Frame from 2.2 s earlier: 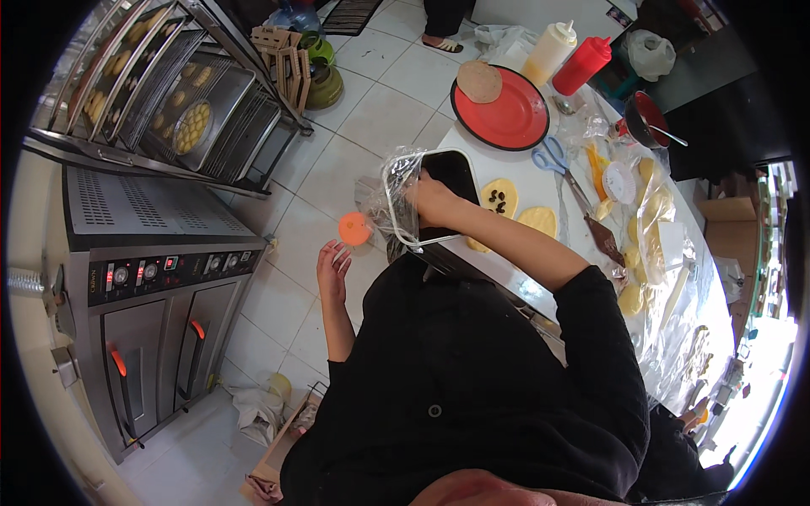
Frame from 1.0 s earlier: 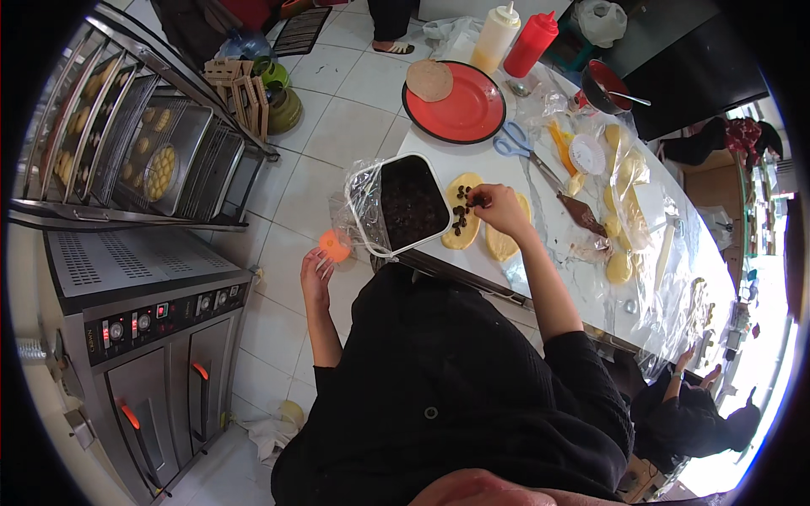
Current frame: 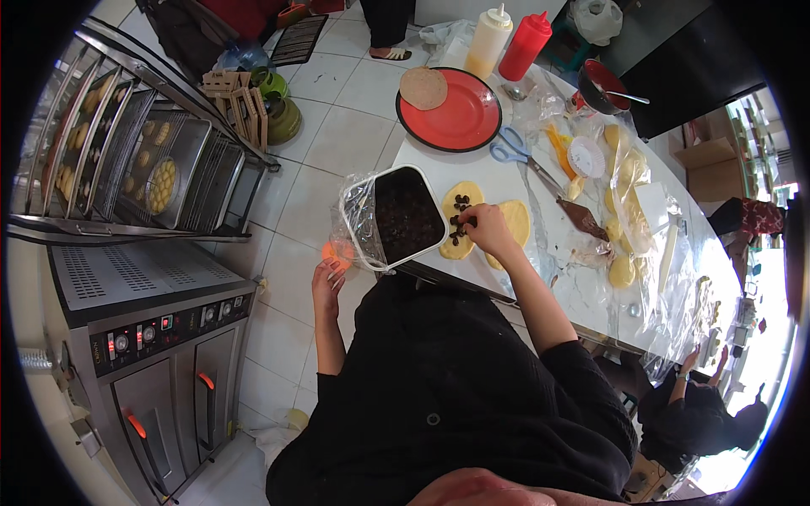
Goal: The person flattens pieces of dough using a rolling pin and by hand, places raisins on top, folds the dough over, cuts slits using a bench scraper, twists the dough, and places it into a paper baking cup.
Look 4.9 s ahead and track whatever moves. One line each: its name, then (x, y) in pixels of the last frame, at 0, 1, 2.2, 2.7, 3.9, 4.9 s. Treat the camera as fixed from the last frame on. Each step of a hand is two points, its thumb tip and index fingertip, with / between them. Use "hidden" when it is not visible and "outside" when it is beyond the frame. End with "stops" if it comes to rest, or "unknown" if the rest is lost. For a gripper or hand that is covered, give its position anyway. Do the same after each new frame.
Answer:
handful of raisins: (461, 223) (472, 193) (475, 198) (468, 216) (460, 217) (460, 217)
right hand: (470, 224)/(461, 216) (471, 193)/(466, 189) (481, 206)/(476, 201) (478, 224)/(474, 217) (449, 253)/(455, 221) (472, 203)/(468, 191)

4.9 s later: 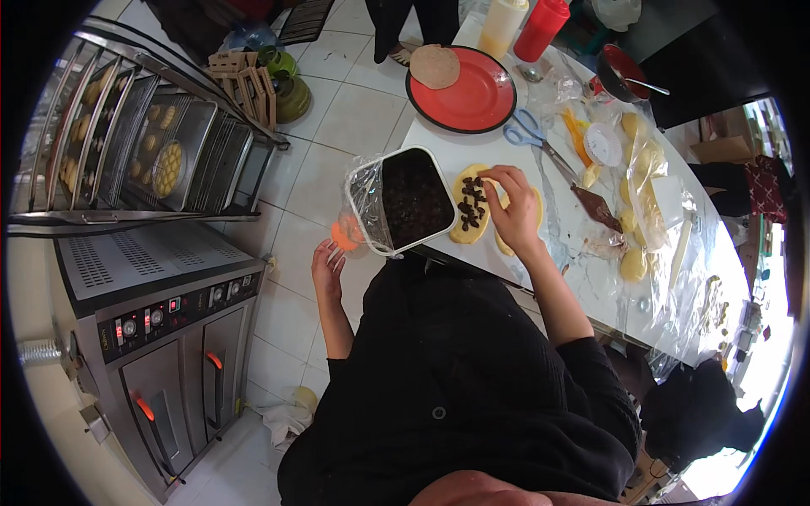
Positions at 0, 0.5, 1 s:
left hand: (324, 243)/(328, 235) (397, 252)/(376, 220) (354, 249)/(347, 230)
right hand: (485, 186)/(481, 174) (406, 232)/(382, 195) (396, 202)/(390, 197)

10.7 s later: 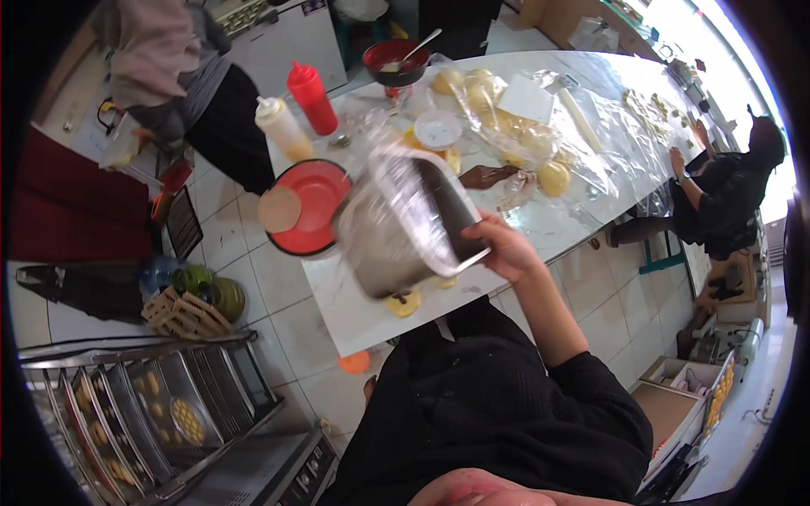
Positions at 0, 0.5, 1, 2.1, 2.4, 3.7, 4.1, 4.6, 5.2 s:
metal raisin tub with plastic wrap: (408, 218) (605, 82) (598, 82) stops
oval piece of yellow dough: (402, 304) (402, 304) (402, 304) (397, 282) (398, 281) (398, 277) (398, 272) stops
right hand: (472, 226)/(460, 212) (621, 104)/(621, 104) (604, 91)/(605, 93) (373, 272)/(355, 278) (376, 268)/(375, 274) (390, 251)/(390, 244) (387, 246)/(385, 238) (377, 247)/(378, 235) (410, 258)/(400, 258)

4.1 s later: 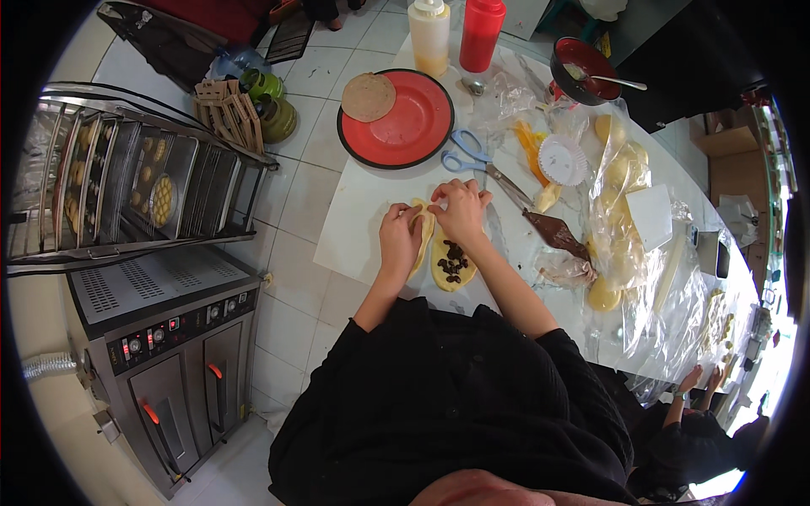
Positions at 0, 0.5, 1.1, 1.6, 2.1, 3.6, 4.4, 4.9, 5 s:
oval piece of yellow dough: (421, 234) (425, 231) (421, 231) (419, 228) (419, 228) (407, 223) stops
oval piece of yellow dough: (453, 259) (453, 259) (453, 259) (453, 259) (453, 259) (469, 253) (465, 261) stops
left hand: (421, 215)/(419, 204) (421, 219)/(421, 208) (410, 260)/(410, 241) (402, 290)/(411, 268) (402, 293)/(408, 270) (464, 286)/(465, 277) (476, 224)/(474, 216) (479, 225)/(468, 207) (480, 226)/(469, 207)
right hand: (433, 207)/(437, 199) (424, 200)/(433, 192) (441, 235)/(433, 227) (436, 274)/(419, 263) (442, 262)/(427, 254) (489, 249)/(486, 243) (480, 232)/(482, 224) (480, 227)/(483, 223) (481, 224)/(485, 219)

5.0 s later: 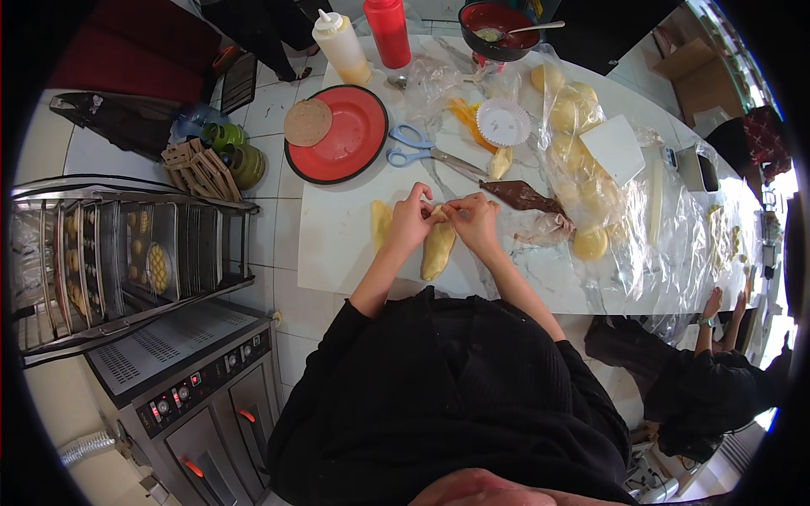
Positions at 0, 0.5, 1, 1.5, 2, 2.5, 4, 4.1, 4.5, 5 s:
left hand: (444, 211)/(427, 196) (434, 211)/(424, 198) (434, 227)/(430, 213) (438, 281)/(442, 260) (426, 296)/(434, 269) (421, 294)/(421, 267) (440, 231)/(441, 210) (440, 231)/(441, 209) (442, 231)/(434, 201) (450, 253)/(431, 220)
right hand: (444, 209)/(447, 203) (447, 220)/(450, 214) (455, 217)/(454, 212) (470, 260)/(449, 247) (462, 276)/(443, 264) (458, 281)/(437, 267) (464, 218)/(454, 208) (467, 216)/(457, 204) (667, 194)/(679, 192) (650, 208)/(658, 211)

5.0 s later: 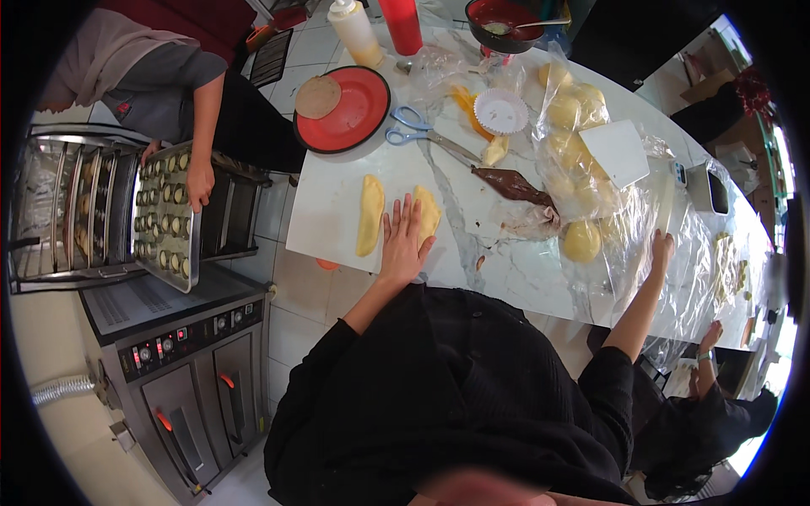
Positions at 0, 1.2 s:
white rolling pin: (663, 213) (636, 219)
right hand: (657, 226)/(665, 231) (610, 270)/(611, 253)

